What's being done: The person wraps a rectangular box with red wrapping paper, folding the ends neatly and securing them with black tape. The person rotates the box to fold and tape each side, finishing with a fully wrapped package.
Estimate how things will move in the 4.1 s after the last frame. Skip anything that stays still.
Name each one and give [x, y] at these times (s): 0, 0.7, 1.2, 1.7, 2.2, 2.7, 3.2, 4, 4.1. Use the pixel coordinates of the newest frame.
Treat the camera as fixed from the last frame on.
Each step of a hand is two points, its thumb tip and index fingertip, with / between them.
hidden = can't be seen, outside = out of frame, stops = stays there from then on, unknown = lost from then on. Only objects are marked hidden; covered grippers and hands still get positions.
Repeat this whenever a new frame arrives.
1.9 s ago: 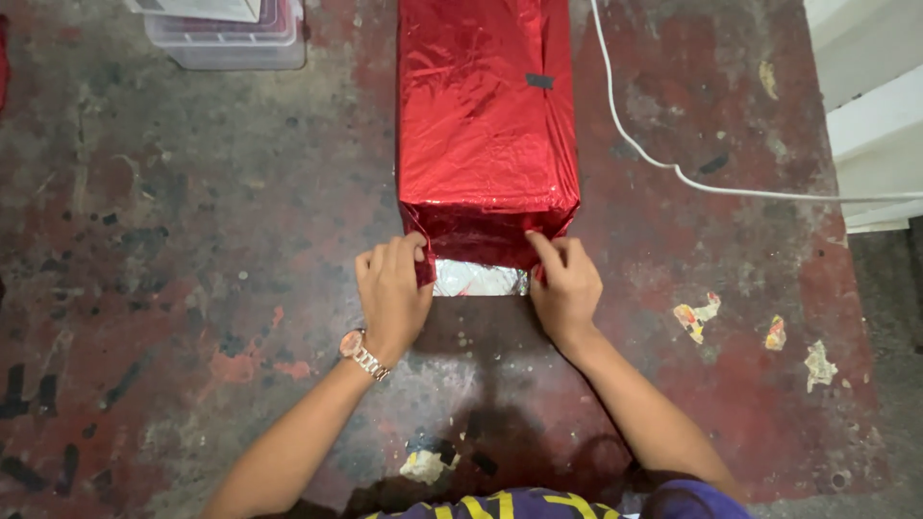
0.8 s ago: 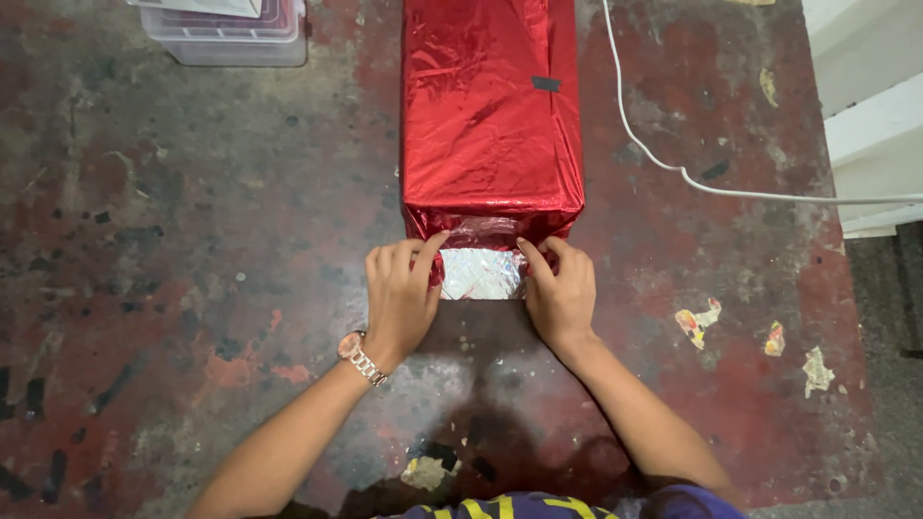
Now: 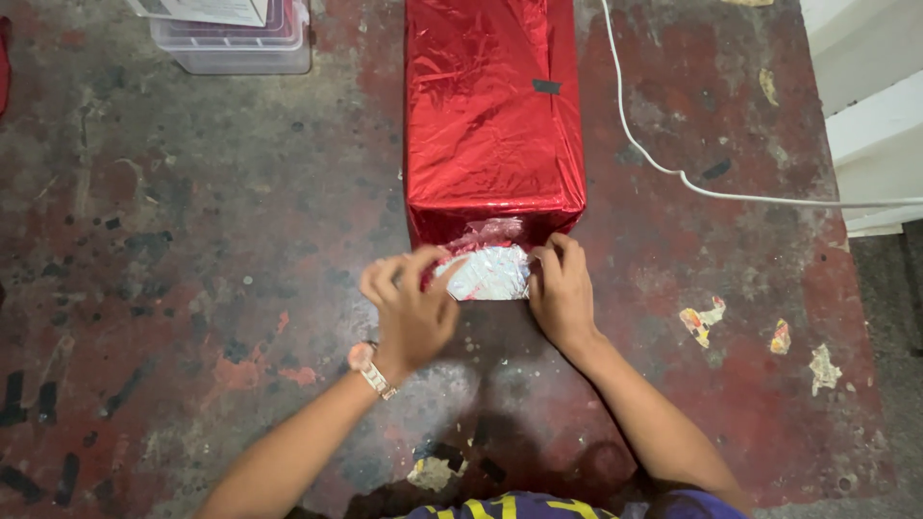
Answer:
left hand: [448, 294]/[460, 261] [535, 306]/[526, 243] [535, 305]/[517, 236] [529, 304]/[517, 240] [529, 303]/[511, 252] [510, 315]/[507, 300] [431, 240]/[399, 206] [450, 264]/[447, 238] [452, 265]/[455, 242]
right hand: [540, 273]/[537, 249] [548, 264]/[554, 254] [539, 261]/[555, 244] [533, 272]/[546, 230] [538, 253]/[540, 227] [536, 258]/[526, 234] [526, 261]/[520, 236] [512, 269]/[515, 239] [513, 269]/[515, 240]

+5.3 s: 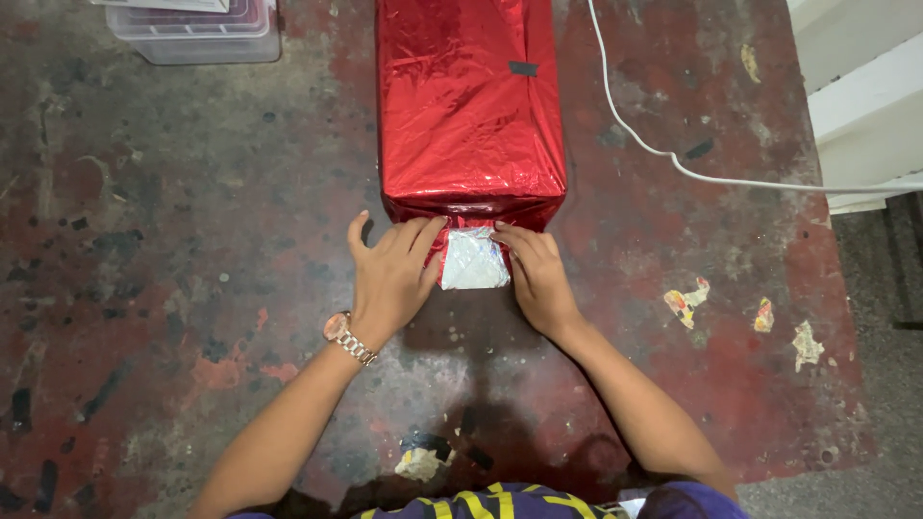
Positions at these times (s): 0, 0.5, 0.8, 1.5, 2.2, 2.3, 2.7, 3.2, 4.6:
left hand: [439, 253]/[439, 220] [446, 260]/[437, 232] [448, 283]/[436, 226] [416, 243]/[435, 232] [427, 241]/[435, 229] [430, 245]/[435, 229] [435, 252]/[445, 218] [434, 253]/[448, 229] [447, 229]/[448, 219]
right hand: [512, 255]/[496, 235] [506, 258]/[494, 236] [506, 252]/[497, 232] [544, 247]/[553, 213] [523, 253]/[521, 237] [523, 250]/[521, 239] [522, 251]/[519, 237] [518, 247]/[512, 235] [537, 224]/[534, 217]

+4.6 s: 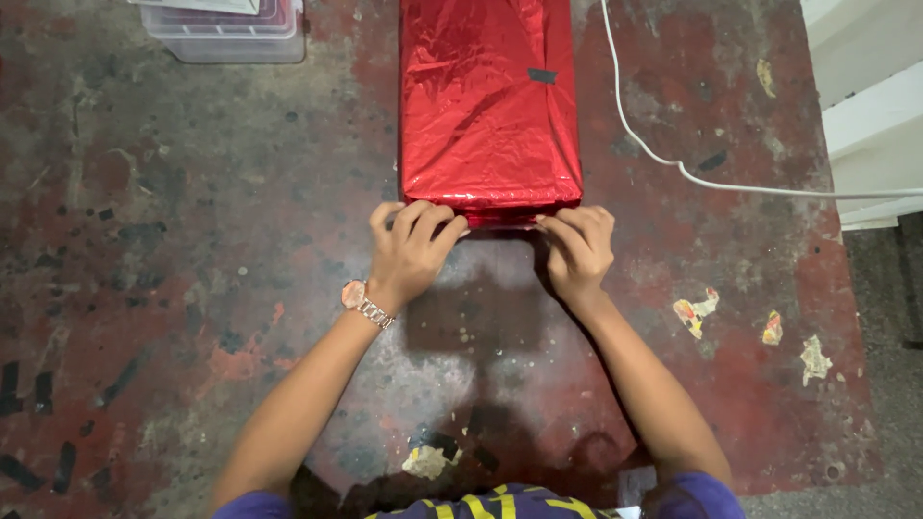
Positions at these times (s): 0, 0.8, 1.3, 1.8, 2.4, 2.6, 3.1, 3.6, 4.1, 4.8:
left hand: [458, 231]/[460, 222] [463, 220]/[461, 212] [454, 231]/[464, 227] [466, 220]/[463, 211] [457, 230]/[466, 221] [456, 231]/[465, 222] [468, 215]/[465, 204] [468, 213]/[464, 202] [469, 210]/[464, 202] [444, 182]/[434, 179]
right hand: [548, 230]/[545, 222] [550, 222]/[548, 220] [547, 226]/[545, 225] [551, 217]/[550, 212] [546, 225]/[547, 222] [550, 225]/[549, 221] [547, 213]/[549, 207] [551, 212]/[557, 214] [554, 209]/[551, 203] [547, 195]/[552, 190]

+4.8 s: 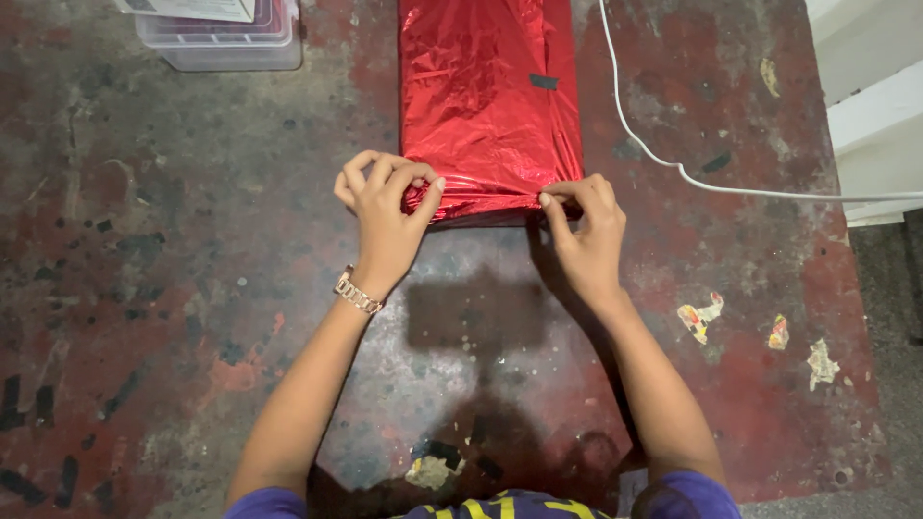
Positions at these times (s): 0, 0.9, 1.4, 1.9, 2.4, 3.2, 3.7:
left hand: [442, 184]/[432, 181] [461, 192]/[447, 192] [460, 188]/[446, 192] [460, 188]/[434, 162] [460, 188]/[437, 161] [457, 185]/[437, 159] [420, 172]/[396, 144]
right hand: [545, 196]/[550, 191] [544, 195]/[554, 188] [546, 200]/[548, 194] [544, 212]/[540, 196] [494, 228]/[497, 191] [462, 246]/[466, 191] [476, 234]/[469, 188]

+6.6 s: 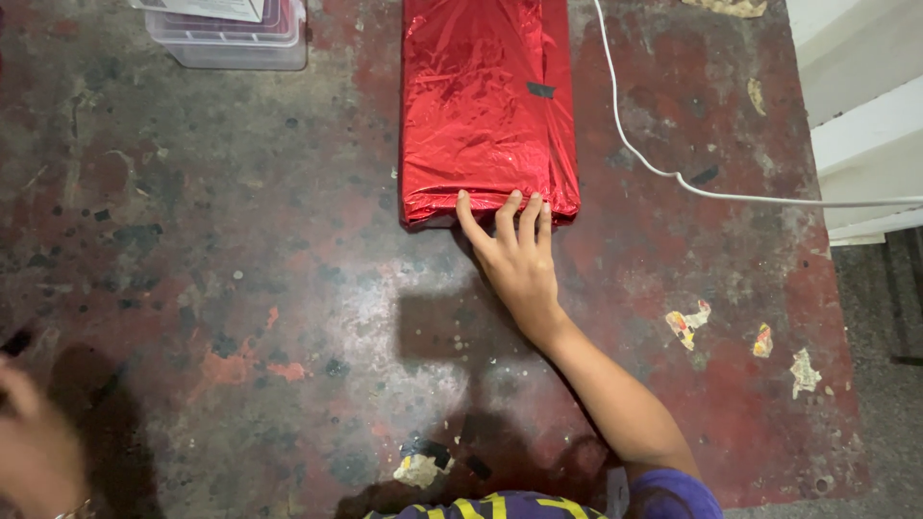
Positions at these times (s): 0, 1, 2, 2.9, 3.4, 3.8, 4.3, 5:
strip of black tape: [17, 342] [468, 184] [472, 175] [492, 193] stops
left hand: [39, 369]/[34, 371] [462, 193]/[443, 178] [466, 181]/[459, 178] [485, 196]/[477, 192] [489, 195]/[477, 192] [482, 192]/[475, 163] [472, 185]/[478, 158] [472, 188]/[474, 161]
right hand: [484, 231]/[465, 191] [480, 232]/[466, 195] [495, 219]/[496, 182] [514, 215]/[511, 186] [514, 214]/[504, 188] [517, 222]/[506, 187] stops

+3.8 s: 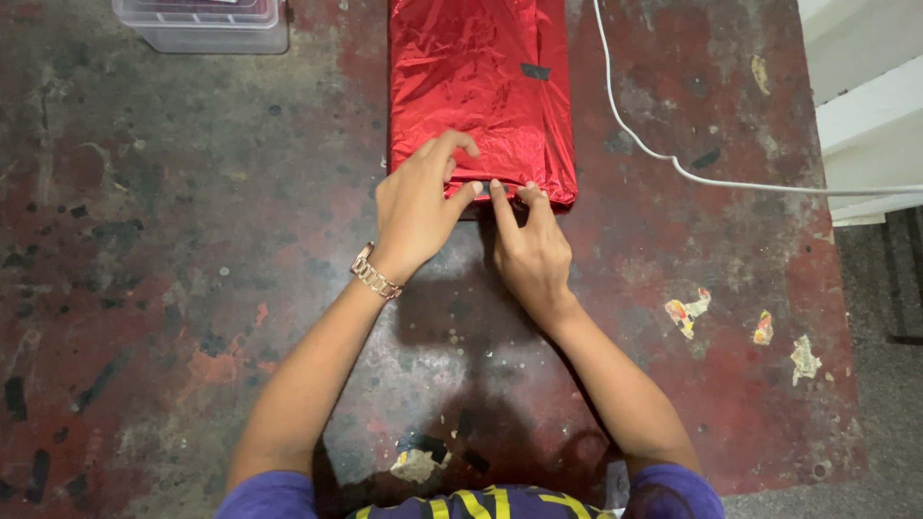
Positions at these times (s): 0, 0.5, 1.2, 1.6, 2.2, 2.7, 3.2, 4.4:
box wrapped in shiny red paper: [480, 98] [482, 97] [481, 97] [484, 97] [482, 98] [479, 97] [482, 97] [441, 104]
strip of black tape: [483, 187] [482, 189] [484, 190] [488, 190] [486, 190] [486, 190] [486, 190] [382, 195]
left hand: [475, 185]/[468, 156] [464, 179]/[470, 150] [465, 182]/[466, 153] [465, 182]/[474, 171] [434, 159]/[448, 139] [354, 119]/[360, 100] [375, 143]/[384, 111] [486, 237]/[489, 210]
right hand: [511, 216]/[500, 180] [504, 214]/[502, 183] [504, 214]/[506, 184] [520, 211]/[518, 183] [530, 217]/[532, 191] [582, 200]/[605, 168] [556, 188]/[588, 163] [543, 170]/[554, 142]

